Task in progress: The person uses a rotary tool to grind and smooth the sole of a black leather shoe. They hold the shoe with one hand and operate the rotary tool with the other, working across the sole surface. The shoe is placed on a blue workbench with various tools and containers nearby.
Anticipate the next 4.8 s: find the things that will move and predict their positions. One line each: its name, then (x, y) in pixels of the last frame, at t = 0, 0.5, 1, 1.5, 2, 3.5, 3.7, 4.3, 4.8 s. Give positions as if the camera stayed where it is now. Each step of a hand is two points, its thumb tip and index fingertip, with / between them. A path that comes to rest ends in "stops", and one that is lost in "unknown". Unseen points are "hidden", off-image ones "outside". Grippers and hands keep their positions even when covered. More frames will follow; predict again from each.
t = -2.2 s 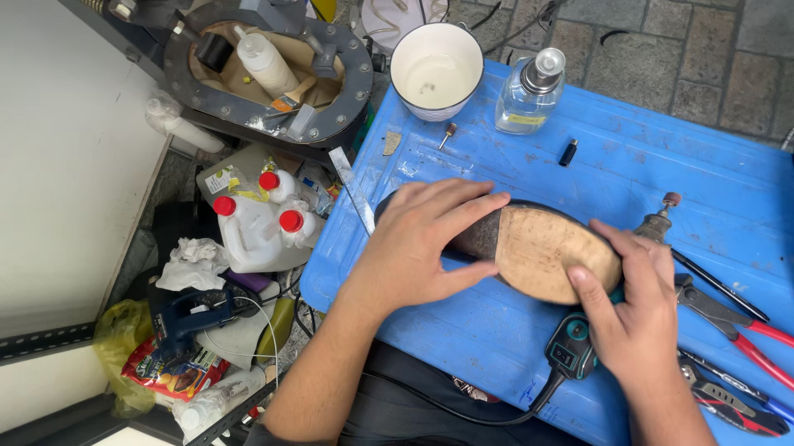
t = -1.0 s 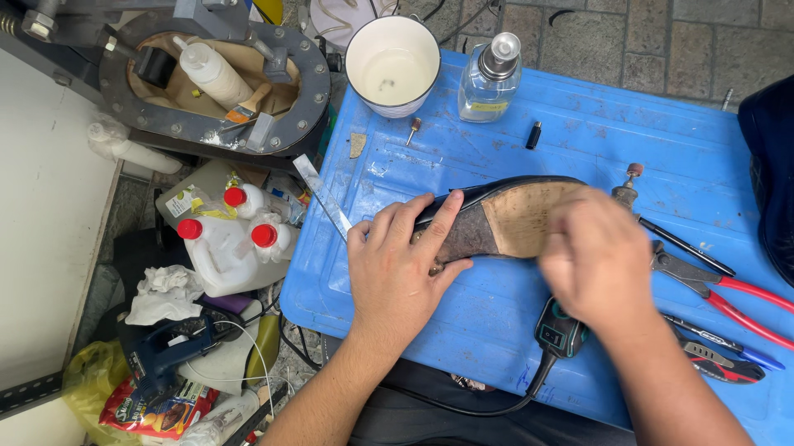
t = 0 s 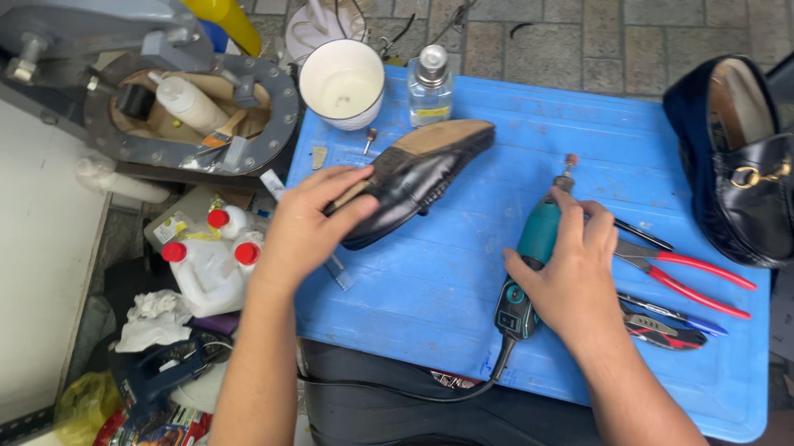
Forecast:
black leather loafer with gold buckle: (409, 183) (442, 178) (436, 178) (436, 178) (436, 178) (436, 178) (436, 178) (451, 177) (605, 138)
black leather loafer with gold buckle: (734, 159) (734, 159) (678, 156) (716, 112) (491, 268) (524, 276) stops
teal and black Makita rotary tool: (535, 251) (686, 250) outside outside (681, 274) (654, 262) (650, 261) (662, 267) (667, 270)
left hand: (376, 207)/(367, 167) (412, 203)/(396, 150) (675, 183)/(715, 136) (684, 154)/(652, 129) (507, 289)/(480, 243) (602, 339)/(591, 294) (528, 272)/(522, 243) (391, 194)/(390, 168) (563, 117)/(553, 97)
right hand: (508, 261)/(557, 191) (693, 242)/(677, 186) outside outside (716, 247)/(659, 206) (694, 224)/(650, 201) (685, 224)/(652, 205) (672, 231)/(660, 205) (669, 243)/(659, 209)

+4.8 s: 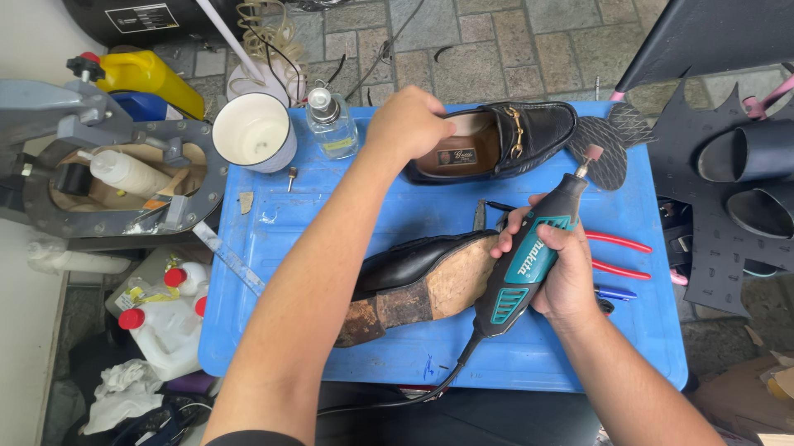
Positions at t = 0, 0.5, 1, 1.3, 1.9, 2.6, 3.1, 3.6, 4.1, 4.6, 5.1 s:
black leather loafer with gold buckle: (416, 285) (416, 285) (408, 275) (402, 284) (350, 255) (341, 256) (337, 257) stops
teal and black Makita rotary tool: (531, 254) (532, 250) (527, 248) (527, 258) (482, 275) (463, 277) (463, 281) (458, 279) (462, 288) (459, 283) (460, 280)
left hand: (452, 130)/(442, 113) (458, 127)/(449, 102) (424, 331)/(418, 256) (375, 326)/(393, 255) (337, 274)/(292, 204) (333, 280)/(285, 221) (333, 283)/(285, 224) stops
right hand: (543, 229)/(537, 199) (543, 226)/(541, 198) (539, 220)/(536, 193) (524, 245)/(520, 198) (453, 266)/(457, 233) (440, 304)/(431, 240) (442, 305)/(440, 252) (443, 299)/(435, 244) (444, 310)/(435, 255) (446, 302)/(433, 250) (444, 301)/(434, 248)

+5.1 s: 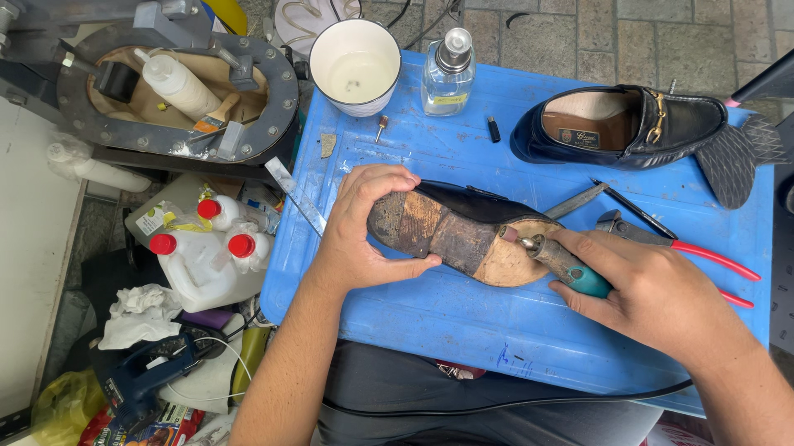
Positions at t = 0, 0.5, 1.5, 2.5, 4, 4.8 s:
teal and black Makita rotary tool: (583, 275) (583, 274) (575, 285) (573, 285) (571, 288) (567, 300)
right hand: (556, 293)/(557, 236) (558, 293)/(551, 229) (553, 302)/(541, 235) (545, 302)/(544, 244) (541, 303)/(546, 251) (538, 315)/(534, 259)

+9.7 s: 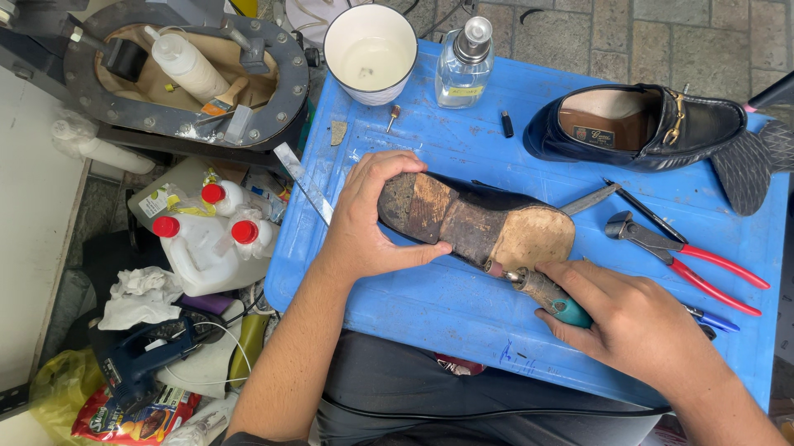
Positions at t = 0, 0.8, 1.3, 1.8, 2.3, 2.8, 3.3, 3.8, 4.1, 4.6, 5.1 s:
teal and black Makita rotary tool: (568, 307) (575, 307) (572, 305) (573, 307) (580, 299) (585, 290) stops
right hand: (538, 318)/(542, 264) (547, 322)/(541, 261) (546, 321)/(539, 257) (543, 320)/(539, 259) (551, 313)/(548, 251) (554, 304)/(558, 247) (557, 301)/(554, 239) (551, 300)/(557, 243) stops

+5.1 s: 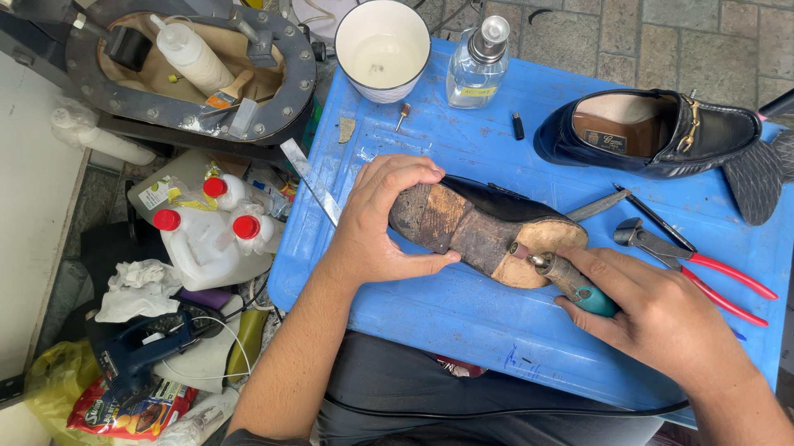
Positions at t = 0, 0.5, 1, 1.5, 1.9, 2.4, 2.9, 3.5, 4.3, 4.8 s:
teal and black Makita rotary tool: (592, 295) (593, 292) (587, 299) (589, 297) (598, 293) (598, 292) (601, 290) (604, 286) (597, 290) (607, 285)
right hand: (565, 310)/(568, 252) (560, 307)/(569, 253) (559, 312)/(562, 254) (564, 313)/(566, 255) (571, 308)/(575, 251) (567, 306)/(576, 251) (568, 305)/(577, 249) (574, 302)/(579, 244) (572, 304)/(574, 245) (579, 302)/(585, 244)

